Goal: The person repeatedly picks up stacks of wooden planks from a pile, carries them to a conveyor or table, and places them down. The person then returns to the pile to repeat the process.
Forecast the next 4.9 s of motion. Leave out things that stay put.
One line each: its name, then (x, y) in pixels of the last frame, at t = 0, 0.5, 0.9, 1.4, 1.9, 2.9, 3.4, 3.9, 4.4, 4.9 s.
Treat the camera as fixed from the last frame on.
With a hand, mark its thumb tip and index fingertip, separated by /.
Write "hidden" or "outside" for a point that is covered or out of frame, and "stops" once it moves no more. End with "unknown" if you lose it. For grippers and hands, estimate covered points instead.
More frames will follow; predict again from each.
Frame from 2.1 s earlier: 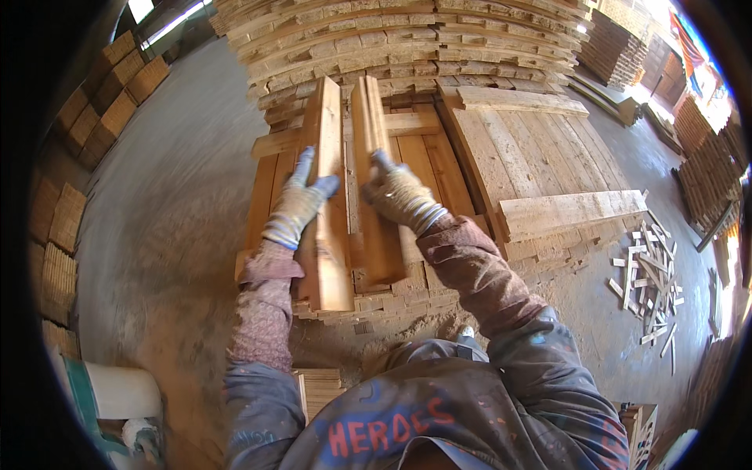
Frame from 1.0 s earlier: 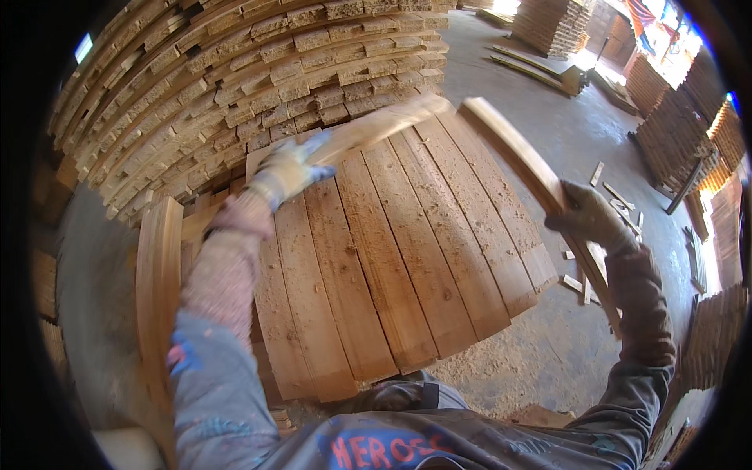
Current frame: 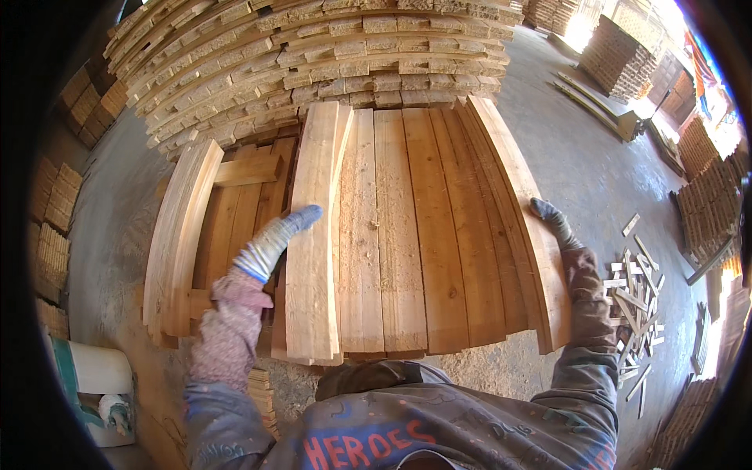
bundle of wooden planks: (411, 229) (428, 234) (404, 226) (183, 255) (203, 247) (211, 245) (223, 248) (219, 260) (309, 345) outside
left hand: (310, 213)/(314, 211) (332, 208)/(339, 199) (307, 214)/(324, 201) (124, 252)/(109, 219) (157, 248)/(157, 231) (155, 248)/(157, 240) (151, 249)/(162, 249) (143, 245)/(164, 242) (183, 233)/(222, 237) outside
right hand: (532, 206)/(519, 205) (522, 202)/(503, 205) (511, 191)/(498, 186) (348, 186)/(365, 160) (190, 249)/(234, 206) (398, 230)/(437, 188) (238, 256)/(286, 217) (263, 242)/(255, 238) outside outside

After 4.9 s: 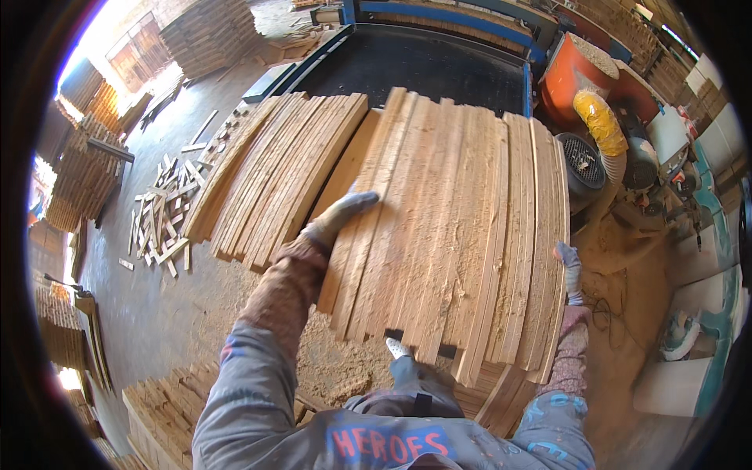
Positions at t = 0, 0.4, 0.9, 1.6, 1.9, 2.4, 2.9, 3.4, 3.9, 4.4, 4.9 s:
bundle of wooden planks: (452, 229) (455, 265) (435, 258) (434, 262) (414, 245) (414, 245) (414, 245) (414, 245) hidden hidden hidden
bundle of wooden planks: (280, 174) (280, 174) (269, 198) (303, 213) (293, 217) (293, 217) (293, 217) (293, 217) hidden hidden hidden
single wooden plank: hidden hidden hidden (505, 284) (527, 282) (539, 361) (505, 323) (321, 251) (178, 383) outside outside
left hand: (365, 197)/(380, 196) (394, 241)/(372, 229) (279, 205)/(274, 183) (232, 218)/(227, 204) (228, 222)/(224, 210) (235, 194)/(236, 184) (220, 192)/(221, 186) (281, 324)/(272, 296) (218, 432)/(190, 428) outside unknown
right hand: (554, 252)/(546, 248) (533, 291)/(529, 291) (516, 274)/(519, 273) (498, 274)/(501, 278) (521, 281)/(522, 276) (528, 356)/(538, 363) (479, 335)/(499, 336) (312, 261)/(321, 252) (186, 393)/(189, 389) (176, 440)/(156, 460) unknown

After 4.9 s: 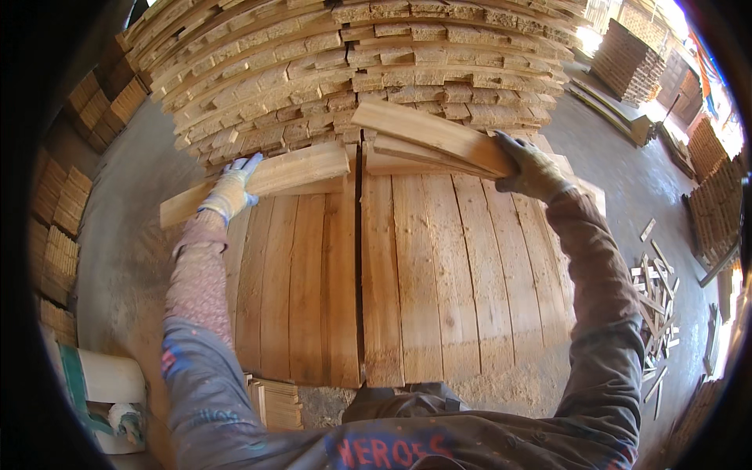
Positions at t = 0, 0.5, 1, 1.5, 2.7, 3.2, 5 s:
single wooden plank: (470, 147) (466, 158) (486, 177) (394, 304) hidden hidden hidden
single wooden plank: (259, 179) (287, 179) (254, 199) (335, 296) hidden hidden hidden
bundle of wooden planks: (452, 270) (452, 270) (452, 270) (378, 294) (413, 268) (465, 260) (285, 277)
left hand: (255, 201)/(259, 155) (288, 183)/(281, 166) (255, 219)/(248, 169) (392, 236)/(362, 202) outside (422, 342)/(433, 298) (207, 253)/(212, 246)
right hand: (499, 186)/(500, 132) (489, 170)/(504, 147) (525, 217)/(526, 174) (347, 292)/(417, 238) (585, 234)/(579, 236) (589, 249)/(588, 231) (465, 319)/(500, 287)

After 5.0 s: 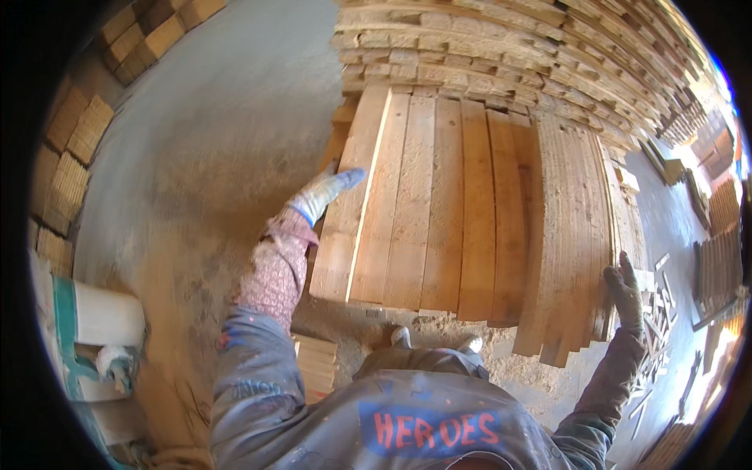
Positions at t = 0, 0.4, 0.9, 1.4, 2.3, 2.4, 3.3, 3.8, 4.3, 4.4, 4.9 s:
bundle of wooden planks: (482, 217) (504, 221) (526, 229) (562, 242) (564, 232) (559, 233) (552, 239) (596, 278) outside outside outside
left hand: (359, 174)/(347, 169) (380, 169)/(386, 167) (389, 168)/(394, 176) (547, 225)/(513, 175) (606, 270)/(605, 248) (607, 269)/(605, 242) (470, 188)/(463, 169) (580, 193)/(583, 199) (652, 430)/(646, 434) outside outside
right hand: (610, 275)/(621, 258) (612, 285)/(616, 275) (602, 280)/(609, 273) (593, 289)/(595, 279) (609, 240)/(609, 228) (613, 240)/(609, 225) (615, 265)/(613, 252) (635, 299)/(635, 288) outside outside outside

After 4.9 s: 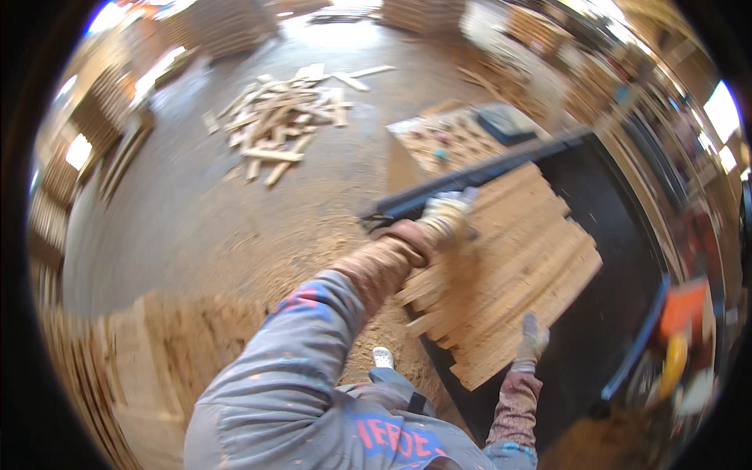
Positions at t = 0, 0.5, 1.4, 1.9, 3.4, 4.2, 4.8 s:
bundle of wooden planks: (503, 270) (466, 235) stops
bundle of wooden planks: hidden outside outside outside (140, 408) stops
left hand: (481, 238)/(475, 193) (165, 421)/(147, 418) outside outside unknown
right hand: (531, 314)/(535, 316) (369, 258)/(384, 245) (154, 432)/(159, 418) (166, 461)/(174, 455) outside outside outside

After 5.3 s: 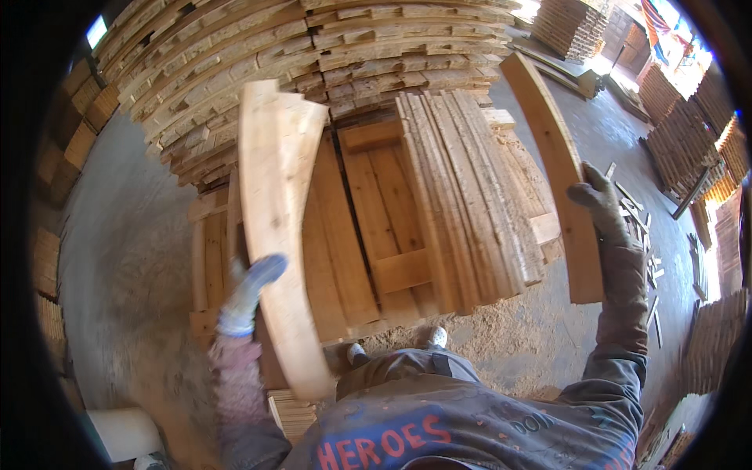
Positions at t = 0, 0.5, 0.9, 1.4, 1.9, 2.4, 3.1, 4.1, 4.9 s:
bundle of wooden planks: (468, 200) (453, 203) (452, 204) (587, 303) outside stops
single wooden plank: (276, 235) (360, 216) hidden hidden hidden hidden hidden hidden hidden
single wooden plank: (566, 176) (518, 190) hidden hidden hidden hidden hidden hidden hidden
single wooden plank: hidden hidden hidden hidden hidden hidden (484, 249) outside outside
left hand: (241, 261)/(262, 256) (397, 197)/(364, 188) (379, 193)/(379, 193) (547, 226)/(548, 230) outside outside (243, 245)/(237, 241) outside (571, 288)/(578, 270)
right hand: (567, 185)/(562, 168) (521, 188)/(519, 178) (512, 176)/(524, 155) (608, 373)/(635, 361) outside outside (427, 236)/(489, 227) outside outside

